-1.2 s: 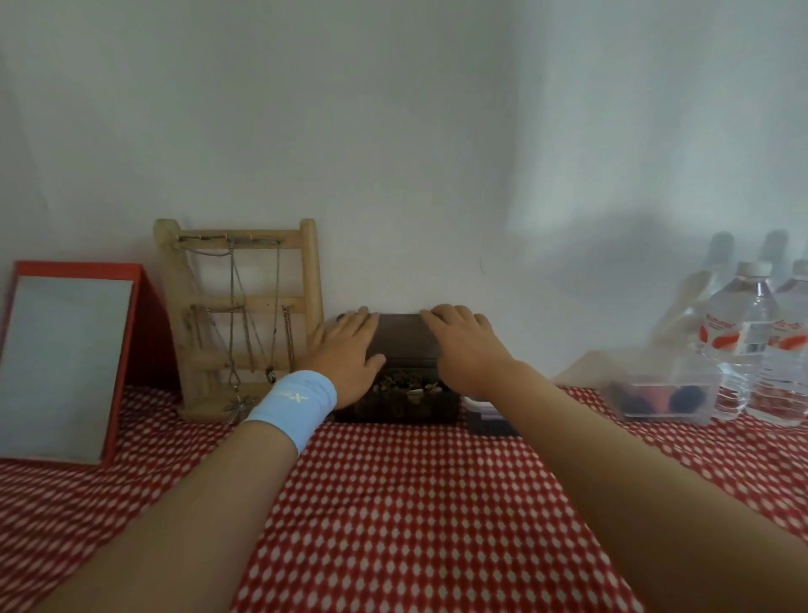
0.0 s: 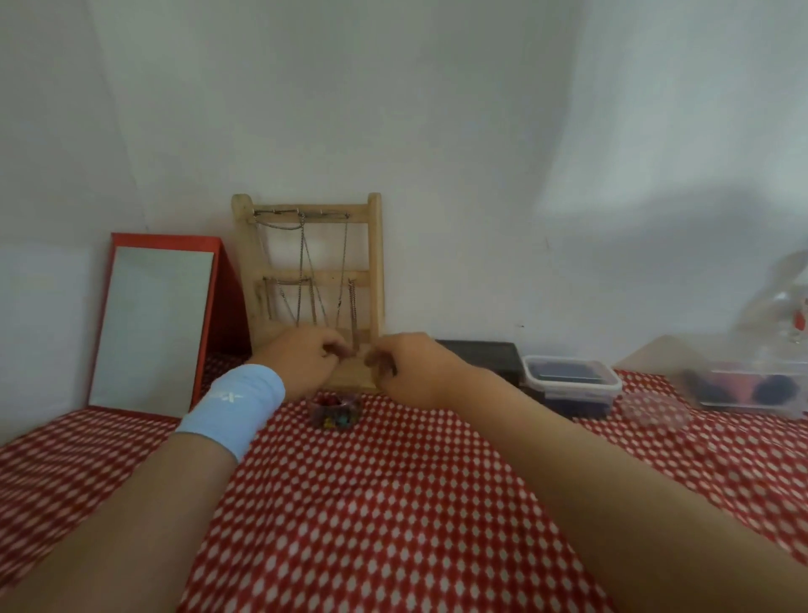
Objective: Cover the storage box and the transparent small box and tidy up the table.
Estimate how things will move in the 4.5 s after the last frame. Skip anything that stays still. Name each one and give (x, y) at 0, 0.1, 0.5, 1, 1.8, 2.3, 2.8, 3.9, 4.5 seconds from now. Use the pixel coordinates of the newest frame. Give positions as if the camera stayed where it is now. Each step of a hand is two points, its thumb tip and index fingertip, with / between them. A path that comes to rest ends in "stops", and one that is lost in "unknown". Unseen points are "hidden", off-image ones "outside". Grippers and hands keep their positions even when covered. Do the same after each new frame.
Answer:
small round clear container of colorful items: (335, 409) (335, 409) (369, 392) (548, 359) (565, 364) (556, 364) (553, 367) (549, 353) (549, 353)
round transparent lid: (656, 409) (656, 409) (656, 409) (656, 409) (637, 337) (564, 341) (556, 346) (550, 337) (550, 337)
left hand: (335, 351)/(354, 351) (339, 386)/(349, 362) (384, 398)/(378, 352) (560, 367)/(539, 321) (549, 314)/(548, 299) (545, 330)/(547, 328) (540, 337)/(547, 324) (548, 383)/(526, 319) (519, 379)/(504, 334)
right hand: (379, 379)/(369, 365) (352, 402)/(344, 367) (381, 398)/(375, 376) (606, 369)/(583, 328) (615, 349)/(633, 325) (552, 360)/(548, 327) (557, 332)/(544, 326) (579, 396)/(570, 344) (566, 392)/(567, 331)

